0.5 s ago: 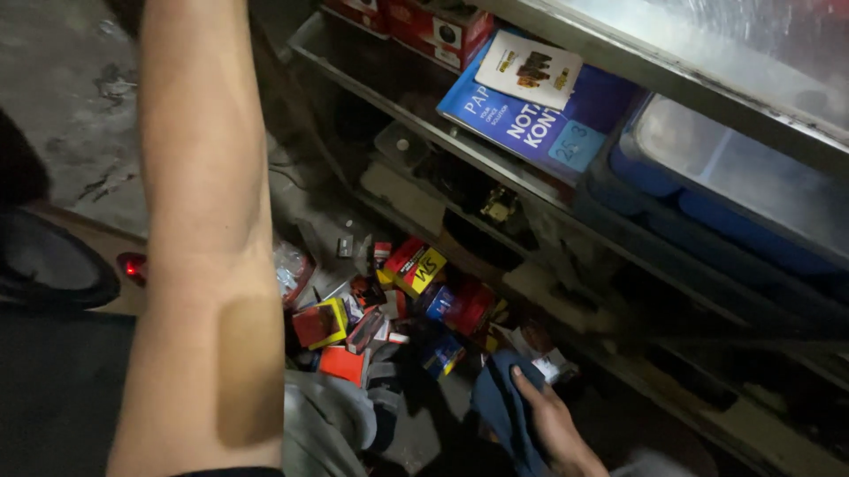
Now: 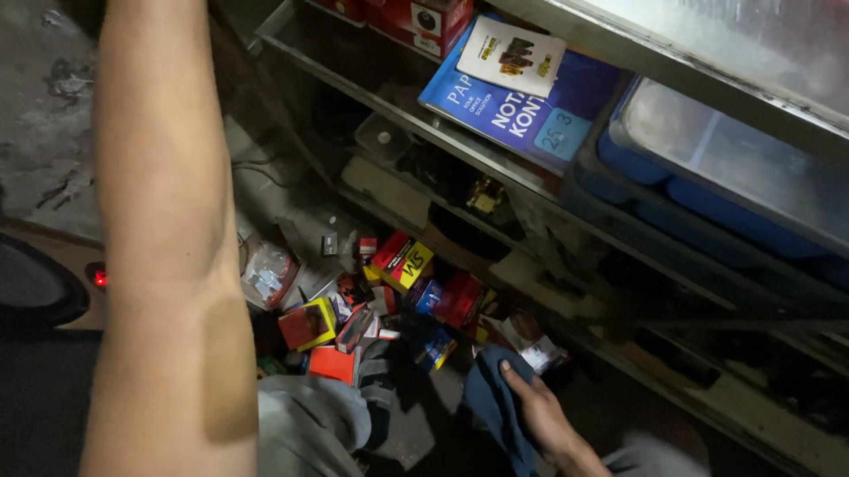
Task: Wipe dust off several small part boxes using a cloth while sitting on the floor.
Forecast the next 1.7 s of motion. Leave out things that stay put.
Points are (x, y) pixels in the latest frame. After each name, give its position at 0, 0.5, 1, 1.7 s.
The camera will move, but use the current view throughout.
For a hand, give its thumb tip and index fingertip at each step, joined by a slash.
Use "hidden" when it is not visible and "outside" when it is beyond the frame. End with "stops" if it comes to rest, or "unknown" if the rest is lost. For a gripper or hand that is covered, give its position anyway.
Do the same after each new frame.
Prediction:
dark blue cloth: (496, 397) (505, 384) (503, 376) (554, 363)
right hand: (508, 361)/(491, 368) (520, 350)/(500, 360) (524, 350)/(501, 350) (589, 339)/(543, 336)

